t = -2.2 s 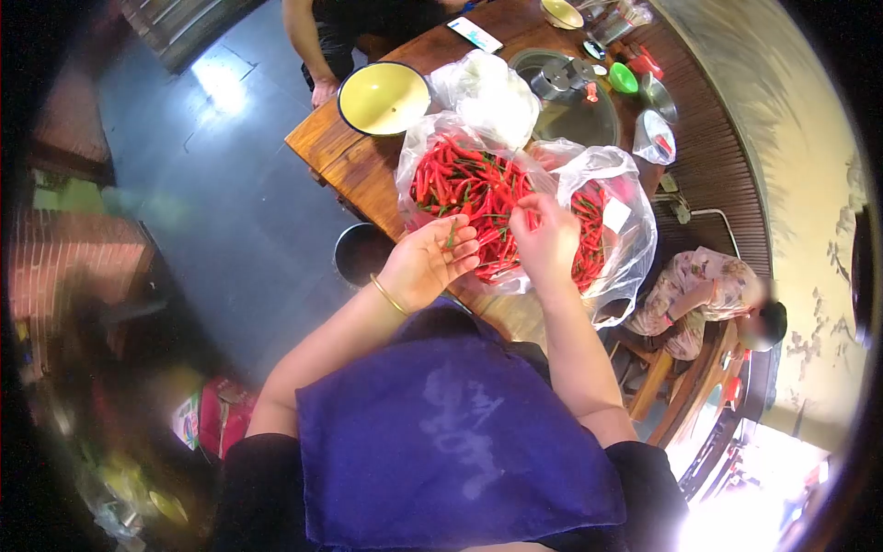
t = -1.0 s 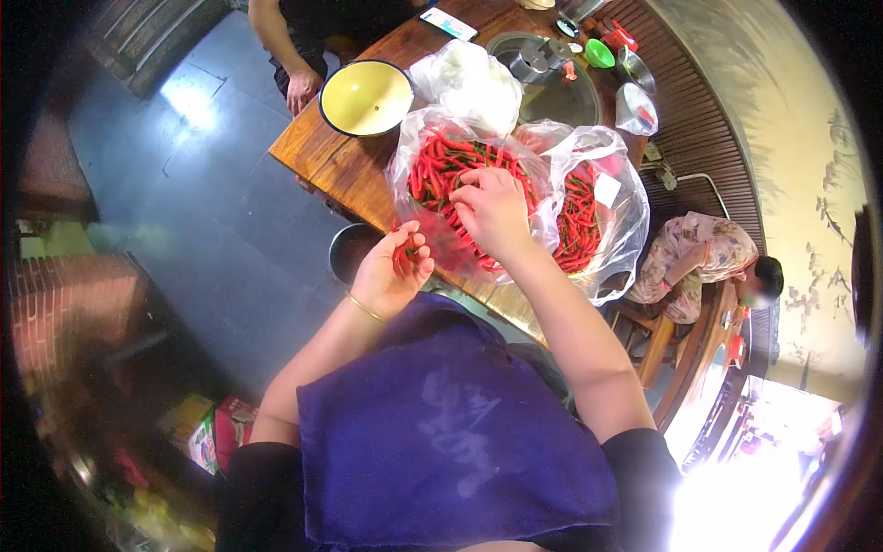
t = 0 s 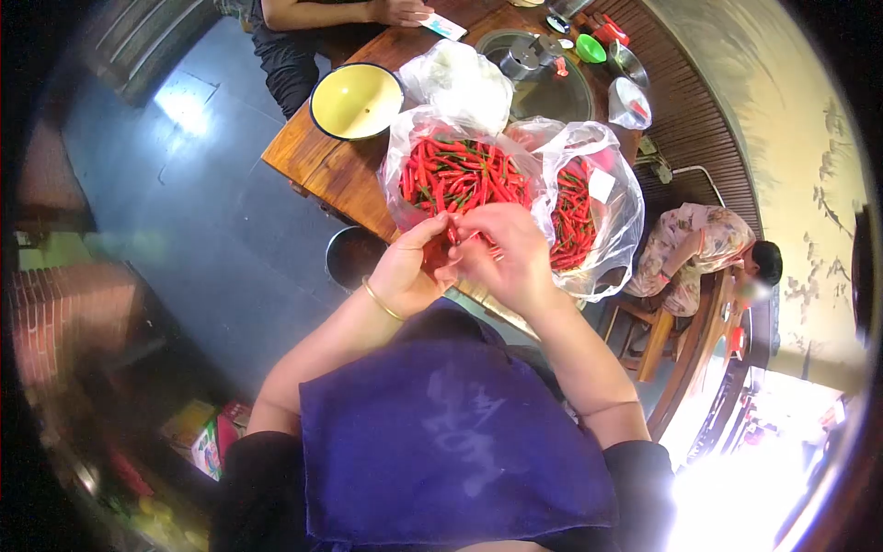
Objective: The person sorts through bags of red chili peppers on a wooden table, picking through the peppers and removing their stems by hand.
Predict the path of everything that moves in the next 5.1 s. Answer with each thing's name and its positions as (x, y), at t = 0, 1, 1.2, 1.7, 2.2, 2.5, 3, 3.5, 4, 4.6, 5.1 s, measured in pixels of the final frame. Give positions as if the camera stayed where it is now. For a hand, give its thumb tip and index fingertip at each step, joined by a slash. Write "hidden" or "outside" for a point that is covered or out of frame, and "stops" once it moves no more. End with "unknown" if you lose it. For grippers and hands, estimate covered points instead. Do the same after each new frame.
small bunch of chili scraps and stems: (439, 250) (445, 263) (444, 263) (436, 248) (392, 263) (379, 258) (388, 249) (390, 255) (402, 254) (345, 278) hidden
left hand: (440, 213)/(454, 219) (451, 256)/(458, 261) (440, 241)/(449, 244) (455, 245)/(462, 241) (393, 235)/(407, 230) (382, 231)/(395, 227) (384, 214)/(403, 212) (383, 228)/(399, 226) (396, 225)/(411, 220) (332, 261)/(352, 258) (353, 168)/(322, 155)
right hand: (469, 247)/(469, 224) (478, 255)/(480, 248) (469, 257)/(470, 246) (470, 244)/(468, 228) (455, 185)/(458, 184) (456, 180)/(454, 178) (449, 176)/(446, 178) (453, 169)/(455, 165) (477, 167)/(473, 163) (535, 218)/(536, 204) (532, 243)/(558, 230)

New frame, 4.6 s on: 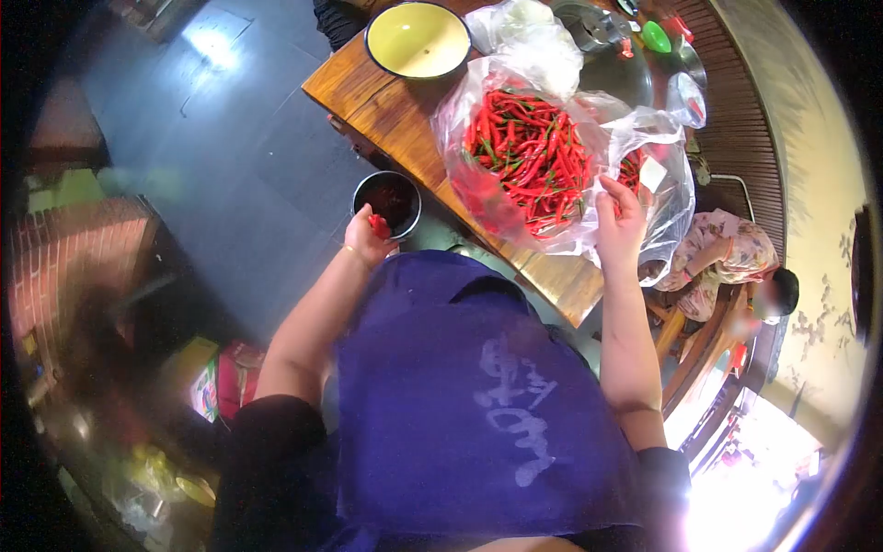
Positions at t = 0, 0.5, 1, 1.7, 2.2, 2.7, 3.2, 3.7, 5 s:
clear plastic bag of red chilies: (521, 159) (521, 159) (570, 153) (559, 154) (516, 140) stops
plastic bag of red chilies with white label: (646, 182) (646, 182) (646, 182) (646, 182) (646, 182) (616, 193) (631, 190) (632, 191) (638, 196)
left hand: (367, 205)/(389, 204) (416, 107)/(378, 89) (555, 26)/(555, 28) (529, 23)/(534, 28) (618, 82)/(618, 42) (606, 257)/(613, 248) (628, 265)/(626, 266) (618, 268)/(615, 267) (664, 290)/(677, 279)
right hand: (600, 195)/(601, 181) (590, 220)/(617, 212) (663, 205)/(660, 203) (684, 187)/(680, 185) (645, 224)/(649, 205) (637, 252)/(646, 218) (641, 230)/(652, 194) (614, 210)/(631, 171) (619, 211)/(637, 180)

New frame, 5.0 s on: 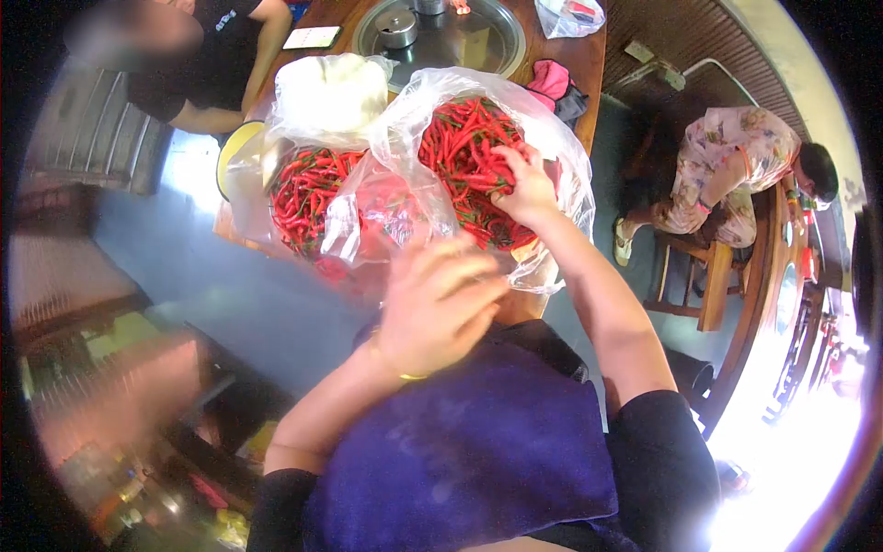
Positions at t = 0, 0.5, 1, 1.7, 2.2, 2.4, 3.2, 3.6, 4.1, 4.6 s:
large handful of red chilies: (490, 168) (530, 186) (546, 175) (545, 179) (558, 165) (557, 158) (284, 120) (256, 149) (291, 145) (317, 195)
left hand: (491, 307)/(500, 284) (421, 287)/(394, 224) (409, 268)/(364, 205) (433, 294)/(379, 223) (391, 303)/(344, 243) (364, 292)/(323, 235) (261, 233)/(283, 201) (258, 223)/(263, 209) (297, 209)/(299, 195) (301, 205)/(302, 198)
right hand: (498, 198)/(496, 150) (528, 173)/(522, 149) (549, 167)/(531, 152) (541, 159)/(529, 148) (552, 160)/(531, 142) (569, 155)/(536, 140) (269, 94)/(277, 82) (249, 145)/(249, 141) (275, 162)/(290, 116) (331, 220)/(314, 176)

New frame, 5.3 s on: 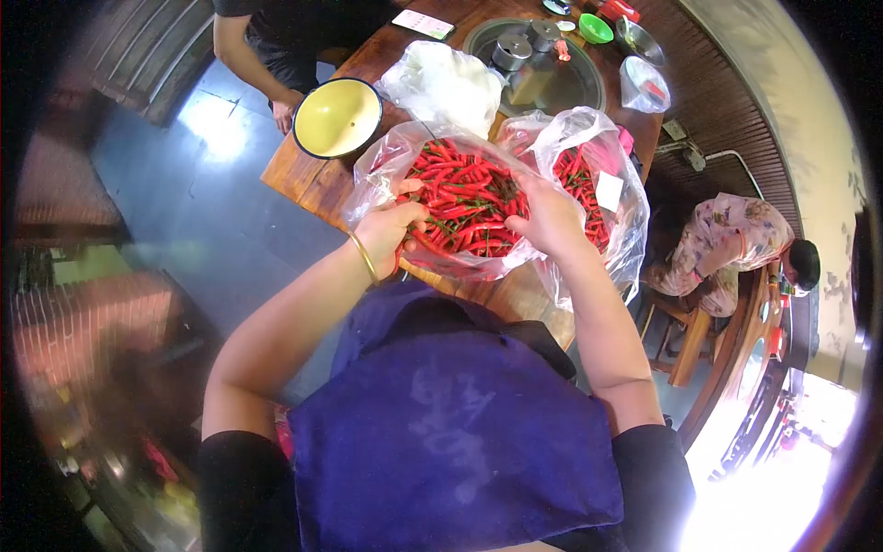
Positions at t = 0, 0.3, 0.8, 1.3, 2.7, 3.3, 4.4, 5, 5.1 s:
clear plastic bag of red chilies: (453, 200) (444, 200) (432, 201) (432, 201) (432, 201) (430, 198) (415, 200) (445, 198) (445, 205)
few red chili pieces with stems: (403, 248) (403, 239) (400, 215) (419, 219) (406, 264) (339, 283) hidden hidden hidden
left hand: (422, 210)/(422, 190) (416, 196)/(420, 177) (392, 171)/(398, 157) (413, 169)/(415, 150) (384, 235)/(406, 230) (318, 266)/(341, 264) (305, 325)/(315, 330) (307, 220)/(300, 206) (333, 206)/(305, 170)
right hand: (514, 219)/(520, 175) (480, 182)/(474, 157) (440, 161)/(444, 154) (462, 195)/(463, 182) (434, 238)/(420, 234) (456, 267)/(456, 249) (405, 251)/(401, 238) (441, 277)/(442, 264) (427, 297)/(424, 283)

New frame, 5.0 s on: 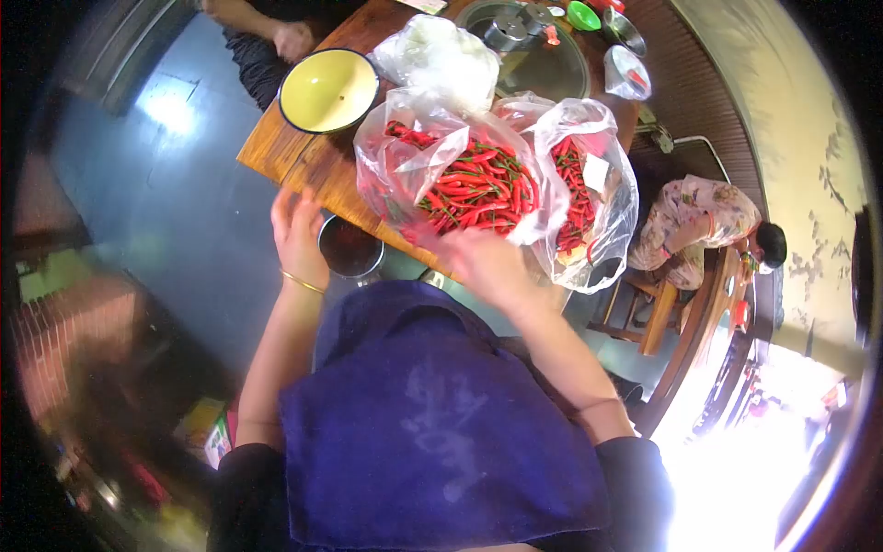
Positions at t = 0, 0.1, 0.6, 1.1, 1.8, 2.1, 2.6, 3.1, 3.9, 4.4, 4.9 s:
left hand: (304, 201)/(291, 186) (350, 185)/(316, 143) (394, 169)/(391, 154) (366, 182)/(363, 162) (385, 190)/(336, 132) (386, 199)/(358, 147) (435, 229)/(443, 205) (461, 250)/(466, 229) (350, 258)/(350, 251) (345, 258)/(346, 252) (360, 247)/(345, 219)
right hand: (454, 258)/(452, 245) (440, 279)/(436, 265) (487, 210)/(478, 183) (468, 208)/(474, 185) (467, 195)/(467, 188) (497, 195)/(504, 191) (510, 207)/(514, 209) (483, 239)/(478, 232) (495, 206)/(484, 201) (467, 193)/(477, 150) (413, 211)/(407, 163)

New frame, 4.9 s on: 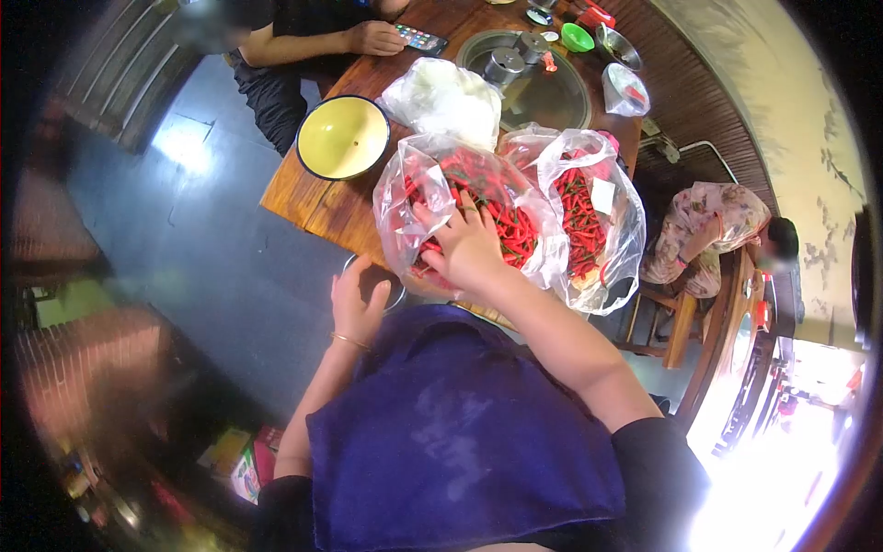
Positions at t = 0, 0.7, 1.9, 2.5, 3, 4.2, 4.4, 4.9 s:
clear plastic bag of red chilies: (465, 211) (459, 229) stops
plastic bag of red chilies with white label: (586, 217) (586, 217) (567, 212) (613, 209) (595, 205) (616, 218) stops
left hand: (384, 286)/(367, 260) (439, 254)/(400, 208) (536, 152)/(524, 143) (585, 144)/(576, 108) (586, 280)/(582, 279) (636, 232)/(636, 227) (637, 231)/(636, 228) (595, 257)/(594, 254)
right hand: (431, 251)/(422, 206) (570, 275)/(574, 263) (607, 167)/(601, 155) (636, 185)/(631, 174) (614, 162)/(612, 141) (646, 257)/(650, 252) (646, 272)/(649, 266) (616, 289)/(616, 281)

